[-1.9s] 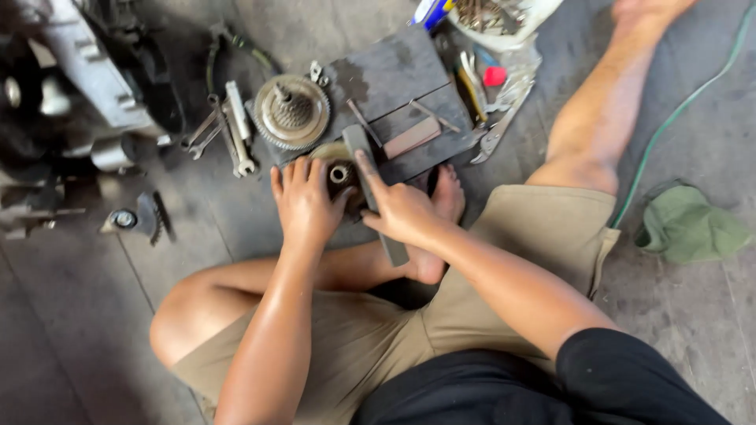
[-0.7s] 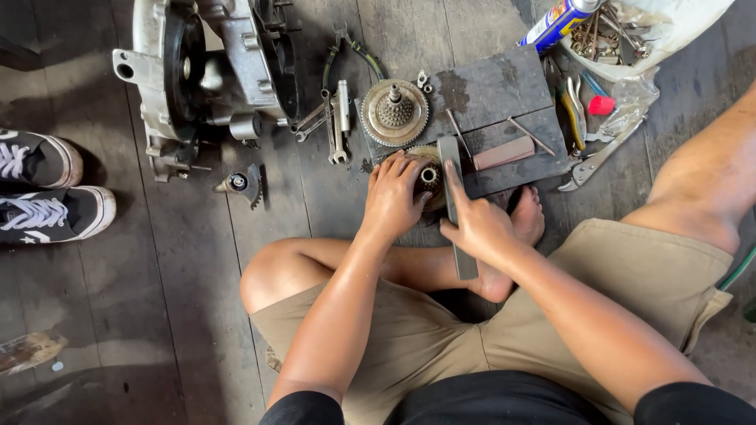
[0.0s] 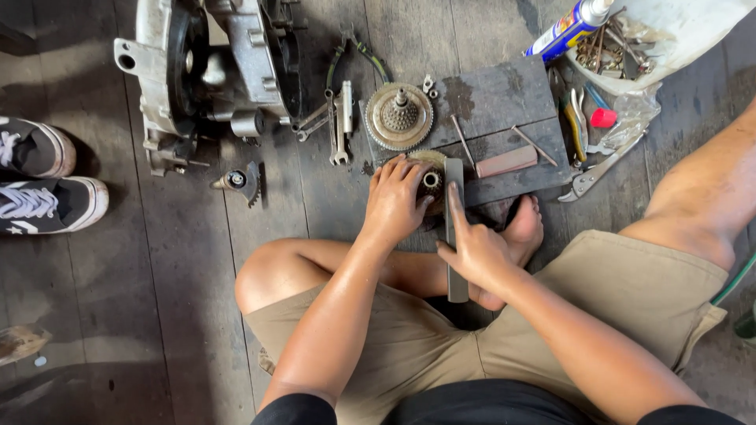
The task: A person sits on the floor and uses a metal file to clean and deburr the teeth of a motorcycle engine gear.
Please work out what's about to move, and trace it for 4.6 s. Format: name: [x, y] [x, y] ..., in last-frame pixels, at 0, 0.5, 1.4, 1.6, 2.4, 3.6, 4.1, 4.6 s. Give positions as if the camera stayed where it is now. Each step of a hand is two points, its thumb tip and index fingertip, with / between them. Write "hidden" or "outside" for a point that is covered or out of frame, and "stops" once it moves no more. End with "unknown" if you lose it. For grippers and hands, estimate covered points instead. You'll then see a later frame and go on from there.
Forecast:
long flat gray file-like wire brush: [456, 230] [456, 219] [456, 216] [456, 200] [458, 233] [461, 223] [460, 228] [460, 230]
right hand: [444, 245]/[453, 183] [445, 231]/[454, 171] [441, 233]/[455, 171] [445, 216]/[457, 153] [448, 253]/[455, 191] [448, 243]/[460, 176] [449, 247]/[459, 183] [450, 251]/[456, 187]

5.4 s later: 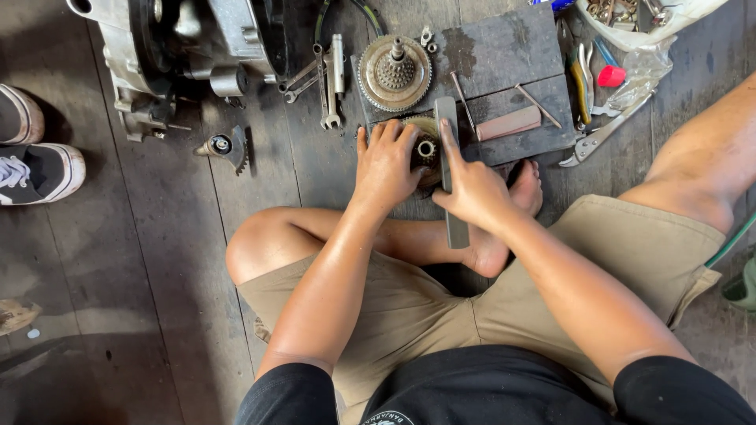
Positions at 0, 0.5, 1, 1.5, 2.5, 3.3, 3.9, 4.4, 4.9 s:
long flat gray file-like wire brush: [451, 172] [455, 176] [458, 192] [449, 200] [448, 219] [450, 193] [461, 176] [461, 180] [460, 197]
left hand: [420, 173]/[416, 136] [421, 175]/[424, 136] [418, 173]/[424, 136] [428, 173]/[423, 137] [425, 166]/[422, 138] [429, 158]/[426, 130] [425, 161]/[421, 132] [418, 157]/[418, 138] [423, 161]/[420, 134]
right hand: [444, 191]/[448, 120] [445, 197]/[449, 125] [449, 215]/[452, 145] [448, 217]/[457, 147] [435, 236]/[451, 166] [435, 205]/[454, 144] [447, 192]/[453, 129] [451, 195]/[457, 135] [451, 214]/[453, 154]

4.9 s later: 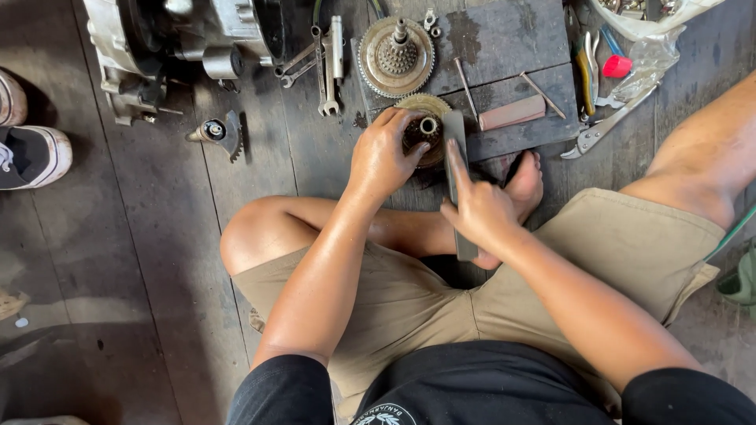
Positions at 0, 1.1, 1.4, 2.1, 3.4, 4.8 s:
long flat gray file-like wire brush: [459, 185] [460, 182] [459, 162] [459, 147] stops
right hand: [450, 203]/[454, 140] [451, 203]/[454, 137] [450, 178]/[453, 113] [451, 165]/[453, 94] [444, 164]/[447, 91] [450, 161]/[454, 91]

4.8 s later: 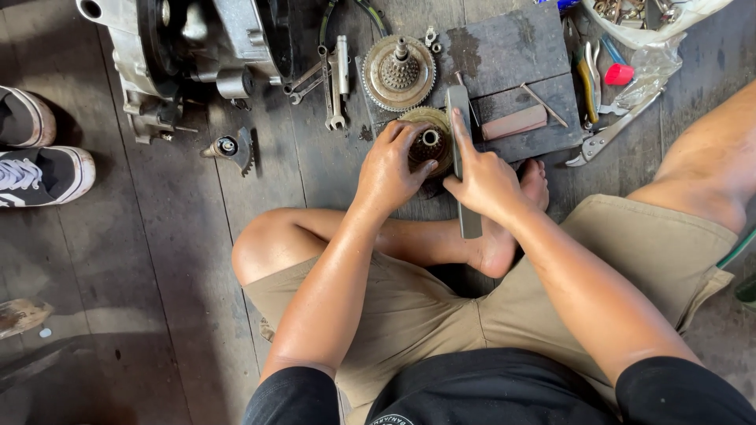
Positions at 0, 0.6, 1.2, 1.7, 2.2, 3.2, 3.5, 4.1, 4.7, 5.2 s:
long flat gray file-like wire brush: [464, 162] [470, 174] [460, 165] [464, 188] [466, 206] [458, 163] [466, 204] [462, 196] [462, 188] [458, 155]
right hand: [456, 176]/[458, 109] [461, 194]/[466, 124] [448, 182]/[451, 113] [454, 211]/[453, 141] [460, 223]/[457, 160] [450, 178]/[449, 109] [459, 224]/[456, 159] [453, 214]/[453, 148] [450, 208]/[452, 139] [450, 168]/[450, 101]

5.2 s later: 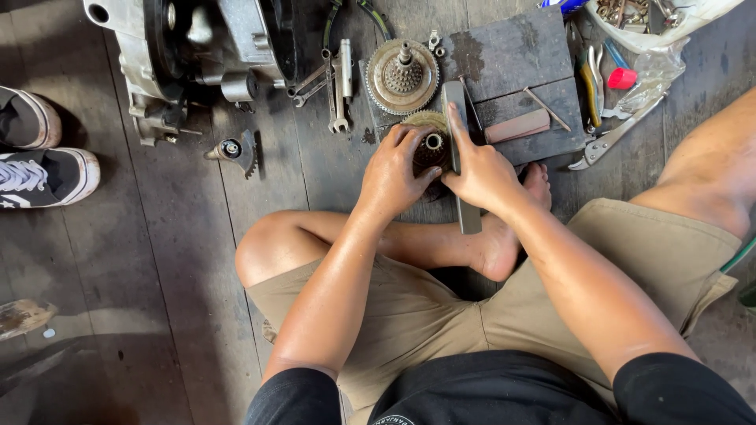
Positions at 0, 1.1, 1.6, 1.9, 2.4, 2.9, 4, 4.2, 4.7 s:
long flat gray file-like wire brush: [462, 158] [469, 195] [466, 197] [463, 171] [466, 195] [464, 196] [463, 170] [469, 201] [463, 184]
right hand: [454, 171]/[453, 104] [460, 215]/[456, 148] [459, 215]/[456, 149] [455, 188]/[452, 119] [459, 215]/[455, 146] [457, 214]/[456, 147] [454, 185]/[453, 118] [463, 217]/[459, 154] [452, 201]/[452, 134]

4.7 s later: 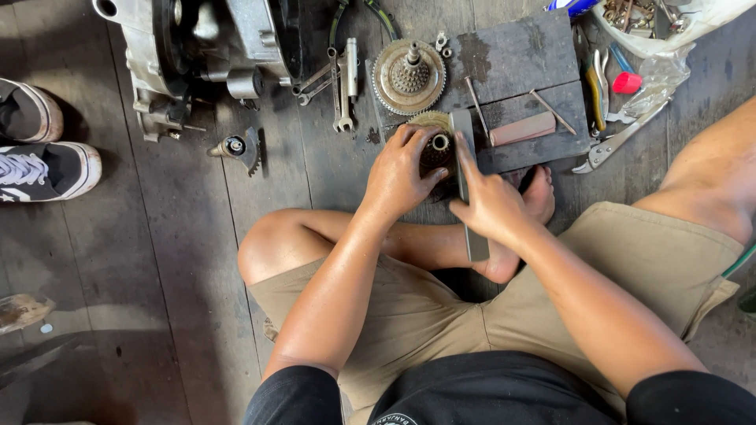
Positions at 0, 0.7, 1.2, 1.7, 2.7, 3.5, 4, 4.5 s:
long flat gray file-like wire brush: [470, 185] [472, 188] [468, 171] [469, 164] [469, 188] [478, 190] [476, 172] [474, 173]
engine gear with hollow splined hub: [436, 145] [436, 144] [435, 145] [436, 145] [433, 150] [443, 154] [444, 152] [444, 161]
left hand: [443, 173]/[437, 131] [444, 173]/[438, 129] [443, 174]/[437, 129] [443, 172]/[438, 129] [440, 168]/[436, 135] [445, 176]/[448, 133] [447, 173]/[448, 135] [445, 184]/[451, 142]
right hand: [459, 203]/[460, 136] [463, 203]/[462, 136] [460, 187]/[459, 117] [463, 181]/[461, 112] [462, 203]/[457, 138] [469, 207]/[469, 140] [469, 187]/[468, 119] [469, 188]/[463, 121]

